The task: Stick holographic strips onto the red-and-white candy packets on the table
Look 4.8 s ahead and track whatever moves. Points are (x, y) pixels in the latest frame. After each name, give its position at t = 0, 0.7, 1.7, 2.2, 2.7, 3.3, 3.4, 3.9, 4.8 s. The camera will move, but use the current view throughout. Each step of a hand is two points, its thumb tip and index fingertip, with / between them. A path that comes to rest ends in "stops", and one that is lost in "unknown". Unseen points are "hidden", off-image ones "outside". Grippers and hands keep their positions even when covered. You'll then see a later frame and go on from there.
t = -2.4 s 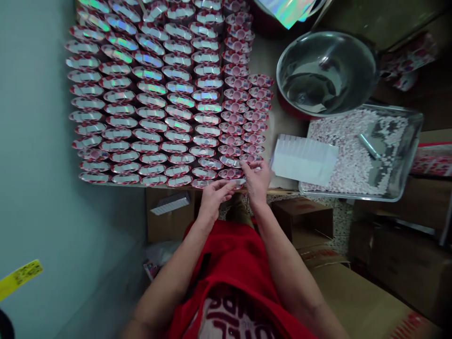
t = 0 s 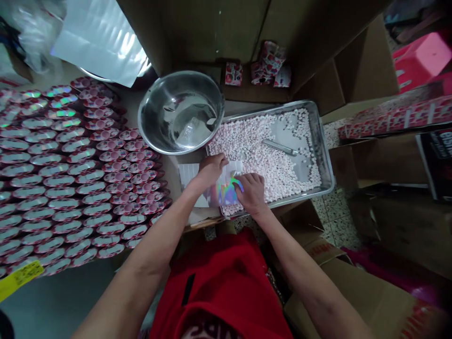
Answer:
holographic strip: hidden (196, 209) (148, 213) (148, 211) (143, 214) (124, 223) (124, 223) (124, 223) hidden
holographic strip: hidden (208, 225) hidden hidden (169, 220) (144, 225) (143, 224) (149, 199) hidden
left hand: (226, 162)/(226, 166) (185, 198)/(199, 201) (141, 215)/(140, 215) (142, 213)/(142, 214) (131, 219)/(129, 216) (132, 231)/(141, 229) (133, 225)/(138, 227) (139, 201)/(138, 204) (165, 188)/(163, 184)
right hand: (236, 182)/(234, 179) (203, 220)/(213, 216) (161, 206)/(166, 208) (162, 205)/(167, 207) (159, 203)/(170, 200) (131, 209)/(151, 209) (132, 217)/(154, 206) (156, 196)/(163, 188) (202, 181)/(208, 179)

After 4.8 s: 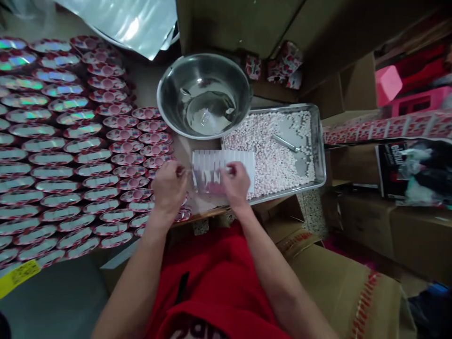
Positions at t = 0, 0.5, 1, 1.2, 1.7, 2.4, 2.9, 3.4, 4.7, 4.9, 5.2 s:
holographic sticker sheet with white backing: (223, 172) (227, 175) (241, 190) (243, 189) (242, 208) (238, 212) (244, 190) (243, 194) (241, 176) stops
holographic strip: hidden hidden hidden hidden hidden hidden hidden hidden (134, 225) (136, 214) (138, 198)
holographic strip: hidden hidden hidden hidden hidden hidden hidden hidden (152, 241) (150, 230) (152, 211)
left hand: (185, 173)/(183, 169) (204, 176)/(194, 163) (224, 199)/(214, 185) (225, 197)/(217, 185) (234, 191)/(233, 192) (201, 185)/(191, 189) (213, 173)/(210, 173) (211, 176)/(209, 176) (129, 219)/(137, 219) (127, 211)/(129, 213) (124, 200)/(125, 201)
right hand: (223, 169)/(227, 167) (254, 172)/(258, 172) (270, 195)/(264, 181) (275, 192)/(267, 179) (260, 193)/(252, 183) (259, 170)/(258, 171) (224, 174)/(215, 164) (219, 189)/(207, 180) (132, 226)/(149, 224) (135, 212)/(151, 212) (144, 192)/(153, 194)

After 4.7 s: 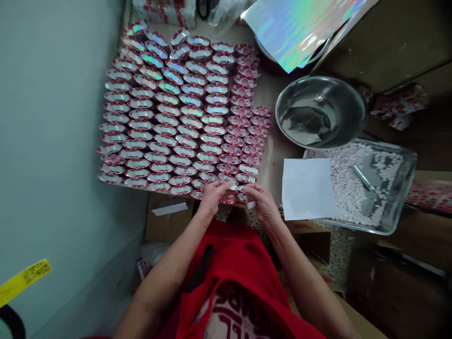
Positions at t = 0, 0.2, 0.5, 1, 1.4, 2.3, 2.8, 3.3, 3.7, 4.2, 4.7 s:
holographic strip: (235, 187) (232, 180) (229, 169) (228, 169) (229, 169) hidden hidden hidden hidden hidden hidden
holographic strip: (251, 204) (241, 197) (234, 183) hidden hidden (231, 167) (229, 159) (229, 159) hidden hidden hidden
left hand: (234, 182)/(231, 185) (227, 176)/(225, 178) (221, 167)/(220, 168) (221, 167)/(220, 168) (219, 164)/(212, 164) (222, 161)/(220, 163) (221, 158)/(218, 158) (220, 156)/(212, 154) (272, 158)/(270, 149) (288, 168)/(290, 162) (293, 171)/(286, 171)
right hand: (243, 187)/(246, 191) (238, 178)/(241, 184) (236, 167)/(237, 171) (236, 167)/(237, 173) (237, 164)/(247, 166) (238, 162)/(248, 159) (236, 156)/(245, 154) (237, 156)/(247, 155) (291, 162)/(295, 169) (308, 173)/(315, 177) (317, 178)/(315, 176)

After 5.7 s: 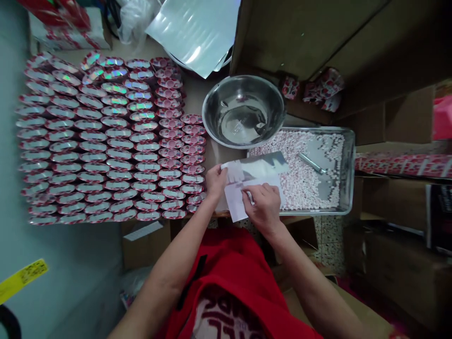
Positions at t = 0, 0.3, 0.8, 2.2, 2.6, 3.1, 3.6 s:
holographic strip: (241, 187) (222, 185) (189, 182) (165, 165) (167, 165) (167, 164) (156, 164)
holographic strip: hidden (232, 208) (195, 196) hidden hidden (183, 178) (169, 174)
right hand: (245, 191)/(243, 192) (229, 188)/(233, 191) (189, 182)/(200, 185) (172, 161)/(178, 166) (175, 161)/(179, 166) (178, 162)/(190, 160) (167, 154)/(181, 156)

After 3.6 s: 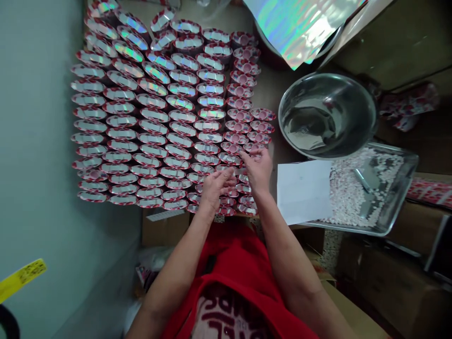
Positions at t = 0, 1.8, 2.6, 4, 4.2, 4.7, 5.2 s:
holographic sticker sheet with white backing: (304, 191) (304, 191) (326, 188) (308, 199) (309, 196) (305, 199) (305, 199)
holographic strip: hidden hidden hidden (320, 199) (334, 203) (271, 163) (244, 152)
holographic strip: hidden hidden hidden hidden (349, 234) (297, 201) (253, 173)
left hand: (233, 169)/(232, 175) (256, 153)/(256, 146) (307, 179)/(295, 184) (295, 179)/(292, 176) (302, 173)/(297, 169) (247, 141)/(253, 157) (239, 148)/(234, 153)
right hand: (241, 149)/(251, 154) (268, 173)/(268, 173) (320, 186)/(323, 181) (325, 204)/(318, 204) (349, 210)/(343, 209) (282, 162)/(276, 164) (253, 150)/(253, 155)

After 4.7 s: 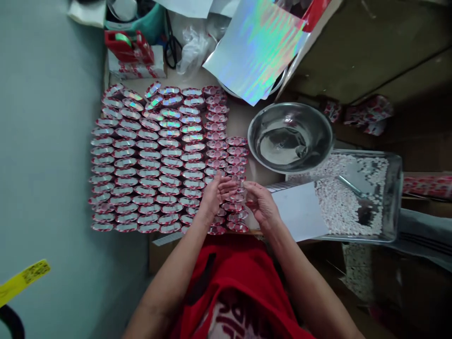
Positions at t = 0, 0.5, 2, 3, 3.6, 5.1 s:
holographic strip: (241, 185) (218, 178) (214, 162) hidden hidden hidden
holographic strip: (264, 217) (225, 195) hidden (220, 161) (215, 153) hidden
left hand: (218, 169)/(230, 179) (213, 175)/(213, 178) (204, 160)/(201, 159) (215, 159)/(214, 165) (208, 152)/(206, 153) (274, 199)/(283, 202)
right hand: (244, 184)/(245, 185) (223, 176)/(226, 179) (223, 155)/(229, 162) (227, 141)/(231, 152) (222, 150)/(227, 148) unknown

